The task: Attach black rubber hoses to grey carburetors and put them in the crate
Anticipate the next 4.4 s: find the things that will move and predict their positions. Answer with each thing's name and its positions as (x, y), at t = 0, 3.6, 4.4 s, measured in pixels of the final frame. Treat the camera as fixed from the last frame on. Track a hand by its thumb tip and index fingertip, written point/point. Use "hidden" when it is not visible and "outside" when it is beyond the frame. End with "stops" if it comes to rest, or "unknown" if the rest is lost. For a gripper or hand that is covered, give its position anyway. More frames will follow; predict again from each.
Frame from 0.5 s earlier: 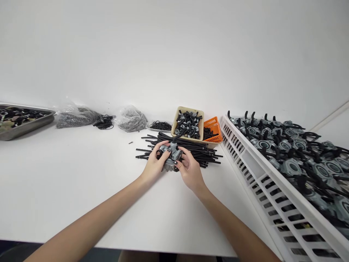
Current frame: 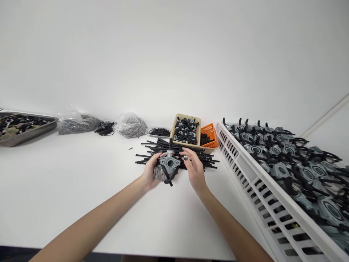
grey carburetor: (168, 166) outside outside
right hand: (185, 156)/(182, 149) outside outside

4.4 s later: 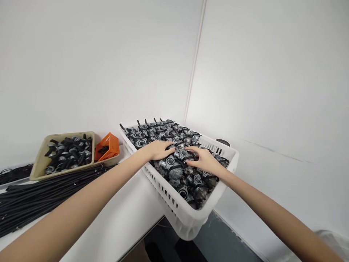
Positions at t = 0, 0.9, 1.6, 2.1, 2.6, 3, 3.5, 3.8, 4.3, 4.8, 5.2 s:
left hand: (177, 149)/(173, 143) (177, 146)/(177, 143) (181, 174)/(183, 149) (96, 193)/(102, 172) (39, 259)/(53, 249) (32, 229)/(29, 236) (33, 236)/(28, 249) (31, 236)/(21, 255) (37, 234)/(23, 251) (21, 232)/(14, 240) (13, 233)/(12, 236)
right hand: (187, 161)/(184, 149) (188, 164)/(184, 150) (190, 164)/(186, 150) (209, 167)/(205, 152) unknown

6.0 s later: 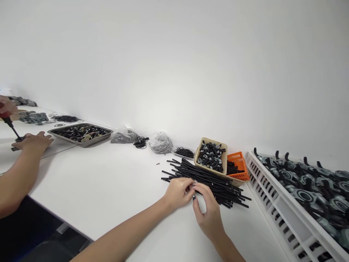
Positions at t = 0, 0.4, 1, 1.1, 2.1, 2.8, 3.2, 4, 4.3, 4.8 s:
left hand: (191, 188)/(195, 190) (192, 188)/(193, 192) (192, 186)/(196, 188) (192, 186)/(196, 188) (193, 195)/(194, 199) (196, 194)/(192, 200) (195, 194)/(190, 199) (193, 193)/(191, 198) stops
right hand: (197, 199)/(193, 188) (198, 199)/(194, 191) (199, 200)/(196, 194) (200, 200)/(196, 194) (204, 193)/(204, 189) (200, 189)/(200, 194) (198, 192)/(198, 195) (202, 189)/(200, 188) (213, 156)/(212, 152) (225, 146)/(227, 145)

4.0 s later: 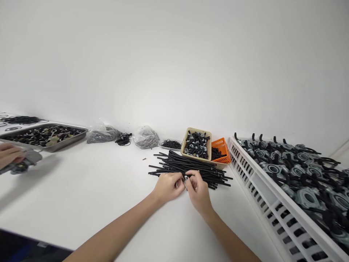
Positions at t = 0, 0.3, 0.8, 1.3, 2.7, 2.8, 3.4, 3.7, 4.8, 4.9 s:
grey carburetor: (25, 162) (25, 162) (25, 162) (25, 162) (208, 193) (206, 192) (194, 186) (192, 186) (185, 188) (185, 189)
metal cap with black rubber elbow: hidden hidden (210, 135) (210, 170) (203, 170) (202, 171) (194, 175) (194, 174) (191, 177) (192, 178)
left hand: (180, 182)/(178, 187) (180, 184)/(181, 186) (179, 182)/(180, 186) (172, 176)/(171, 181) (194, 205)/(195, 178) (190, 211)/(194, 176) (185, 195)/(187, 178) stops
right hand: (187, 177)/(186, 177) (197, 144)/(197, 141) (208, 134)/(210, 132) (209, 163)/(215, 166) (206, 164)/(207, 166) (206, 165)/(206, 167) (199, 172)/(198, 165) (195, 175)/(194, 170) (191, 178)/(187, 174) (190, 178)/(187, 176)

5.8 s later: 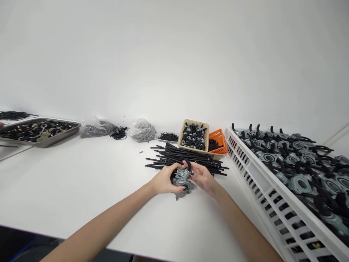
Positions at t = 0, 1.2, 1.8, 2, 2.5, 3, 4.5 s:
right hand: (191, 172)/(184, 163) (191, 172)/(188, 167) (192, 172)/(191, 170) (187, 174)/(184, 164) (191, 171)/(190, 168) (185, 174)/(184, 170) (186, 172)/(183, 170)

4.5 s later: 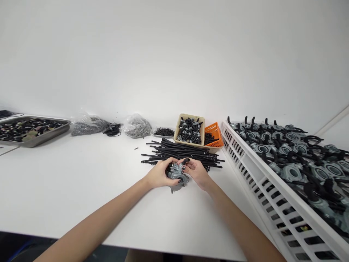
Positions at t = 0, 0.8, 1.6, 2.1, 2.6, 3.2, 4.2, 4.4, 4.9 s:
grey carburetor: (177, 175) (178, 177) (183, 182) (189, 203) (187, 195) (162, 154) (164, 156) (162, 157) (164, 159)
metal cap with black rubber elbow: (183, 164) (184, 165) (187, 159) (204, 187) (200, 180) (160, 138) (161, 140) (159, 141) (161, 142)
black rubber hose: hidden hidden hidden (194, 165) (221, 147) (220, 155) (201, 163) (206, 171) (199, 158)
left hand: (178, 180)/(180, 165) (179, 176)/(182, 161) (180, 173)/(186, 167) (191, 207)/(198, 187) (188, 199)/(195, 180) (163, 149)/(159, 143) (165, 152)/(160, 145) (164, 153)/(157, 146) (165, 153)/(161, 149)
right hand: (181, 167)/(178, 165) (182, 168)/(179, 164) (196, 153)/(188, 154) (184, 166)/(182, 164) (220, 150)/(219, 146) (194, 151)/(191, 155) (175, 164)/(177, 172) (174, 167)/(173, 171) (176, 165)/(180, 167)

